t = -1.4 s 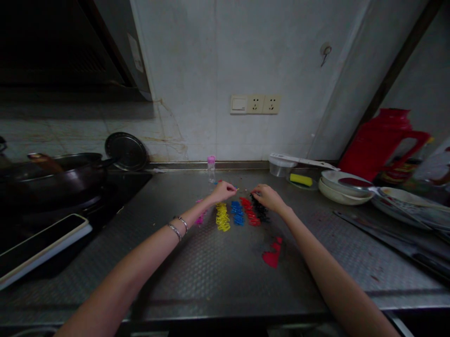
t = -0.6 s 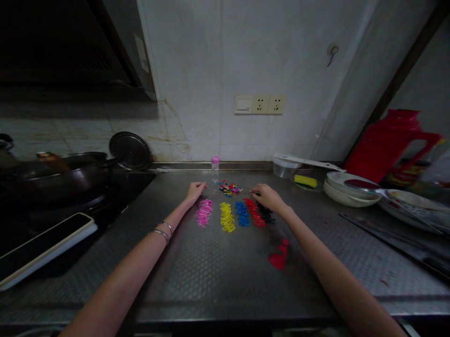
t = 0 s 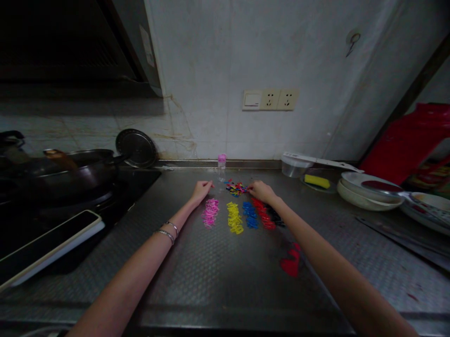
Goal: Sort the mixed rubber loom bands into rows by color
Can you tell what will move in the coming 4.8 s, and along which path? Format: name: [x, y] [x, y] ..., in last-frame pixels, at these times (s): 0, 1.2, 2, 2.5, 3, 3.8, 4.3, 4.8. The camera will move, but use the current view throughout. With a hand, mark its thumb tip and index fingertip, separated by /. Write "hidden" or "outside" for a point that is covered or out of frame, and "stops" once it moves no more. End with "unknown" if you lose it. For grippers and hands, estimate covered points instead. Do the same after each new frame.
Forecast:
black loom band: hidden hidden [229, 192] [265, 194] hidden hidden hidden hidden
left hand: [212, 182]/[214, 188] [211, 182]/[214, 188] [211, 183]/[213, 188] [211, 184]/[214, 189] [219, 188]/[220, 189] [231, 188]/[231, 188] [227, 187]/[228, 188] [224, 186]/[228, 183]
right hand: [250, 191]/[247, 190] [248, 186]/[247, 186] [232, 198]/[229, 198] [270, 195]/[265, 194] stops

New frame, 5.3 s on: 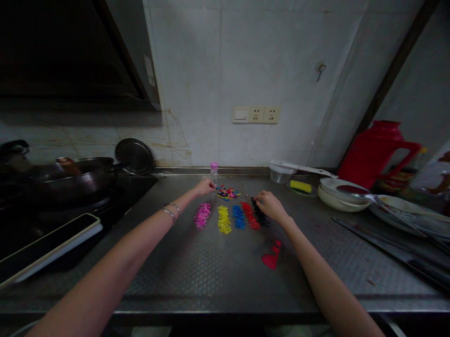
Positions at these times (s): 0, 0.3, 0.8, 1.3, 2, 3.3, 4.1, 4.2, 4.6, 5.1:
yellow loom band: [215, 189] [215, 189] [216, 192] [223, 204] hidden hidden hidden hidden hidden hidden
black loom band: hidden hidden hidden hidden [214, 199] [214, 199] [253, 198] [253, 198] hidden hidden
left hand: [214, 190]/[216, 191] [212, 190]/[216, 191] [214, 193]/[218, 193] [224, 205]/[225, 205] [197, 187]/[199, 190] [197, 188]/[201, 192] [198, 189]/[201, 193] [198, 189]/[201, 193] [198, 190]/[201, 193] [204, 193]/[206, 195]
right hand: [257, 201]/[254, 201] [257, 201]/[254, 201] [257, 201]/[254, 201] [257, 202]/[254, 202] [256, 202]/[253, 202] [219, 199]/[215, 200] [260, 198]/[255, 197] [261, 200]/[255, 199] [263, 200]/[256, 199] [266, 200]/[259, 199]

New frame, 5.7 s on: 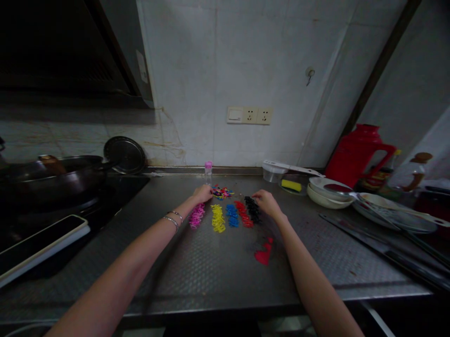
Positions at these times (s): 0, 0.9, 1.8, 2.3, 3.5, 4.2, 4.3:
red loom band: hidden [215, 198] [224, 202] [236, 200] hidden hidden hidden
left hand: [211, 196]/[214, 195] [213, 200]/[215, 201] [219, 204]/[222, 205] [214, 207]/[216, 208] [196, 198]/[198, 198] stops
right hand: [258, 199]/[251, 198] [254, 198]/[249, 197] [231, 204]/[226, 203] [238, 200]/[234, 199] [253, 197]/[250, 197] [253, 198]/[250, 197] [250, 196]/[246, 194]

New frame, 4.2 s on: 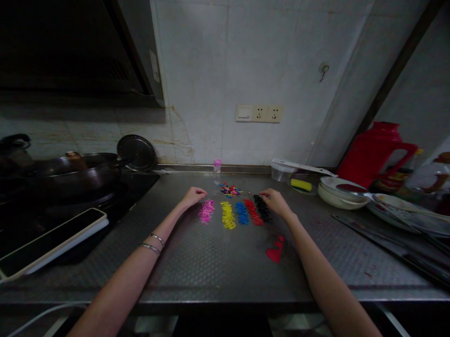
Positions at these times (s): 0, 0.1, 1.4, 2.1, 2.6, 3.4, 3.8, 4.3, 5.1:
yellow loom band: hidden hidden hidden hidden [226, 192] [222, 190] [224, 203] hidden hidden
left hand: [205, 195]/[208, 195] [205, 196]/[208, 196] [204, 197]/[207, 197] [208, 195]/[210, 194] [225, 196]/[228, 196] [220, 192]/[222, 193] [222, 203]/[224, 204] [217, 195]/[220, 195] [209, 191]/[211, 190]
right hand: [263, 197]/[259, 195] [260, 195]/[255, 193] [243, 187]/[237, 185] [236, 193]/[230, 193] [243, 191]/[238, 190] [239, 193]/[235, 194] [234, 195]/[230, 196] stops

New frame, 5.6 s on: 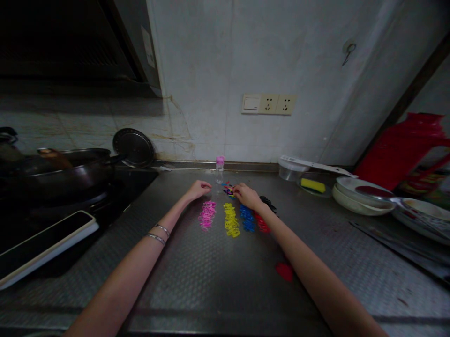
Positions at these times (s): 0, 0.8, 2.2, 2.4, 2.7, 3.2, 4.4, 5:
yellow loom band: hidden hidden hidden hidden [232, 192] [231, 192] [234, 199] [233, 205]
left hand: [210, 191]/[212, 189] [209, 191]/[211, 189] [230, 197]/[232, 198] [232, 197]/[234, 199] [231, 195]/[232, 198] [228, 195]/[230, 198] [228, 202]/[231, 204] [219, 193]/[219, 195]
right hand: [235, 194]/[234, 193] [236, 192]/[234, 193] [252, 196]/[247, 195] [253, 196]/[248, 196] [253, 196]/[248, 196] [253, 197]/[249, 196] [240, 201]/[239, 202] [234, 209]/[232, 210]

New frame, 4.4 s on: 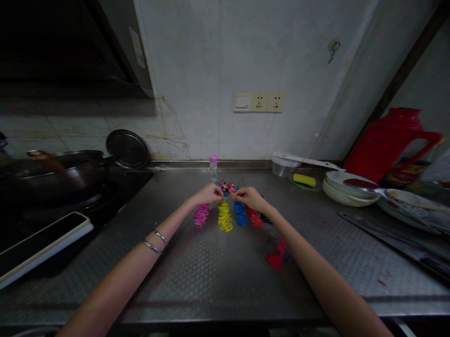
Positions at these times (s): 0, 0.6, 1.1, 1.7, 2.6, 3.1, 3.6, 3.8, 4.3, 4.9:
blue loom band: hidden hidden hidden [226, 193] [239, 200] hidden hidden hidden hidden hidden
blue loom band: hidden hidden hidden hidden hidden hidden [226, 189] [226, 190] [240, 202] hidden
left hand: [221, 199]/[225, 200] [213, 190]/[214, 193] [203, 186]/[203, 190] [203, 187]/[203, 190] [203, 188]/[204, 190] [210, 191]/[212, 189] [223, 194]/[225, 196] [224, 194]/[226, 195] [237, 206]/[240, 206] [208, 186]/[208, 189]
right hand: [233, 198]/[233, 199] [228, 206]/[226, 207] [231, 202]/[229, 202] [227, 196]/[226, 196] [243, 201]/[240, 202] [248, 196]/[244, 196] stops

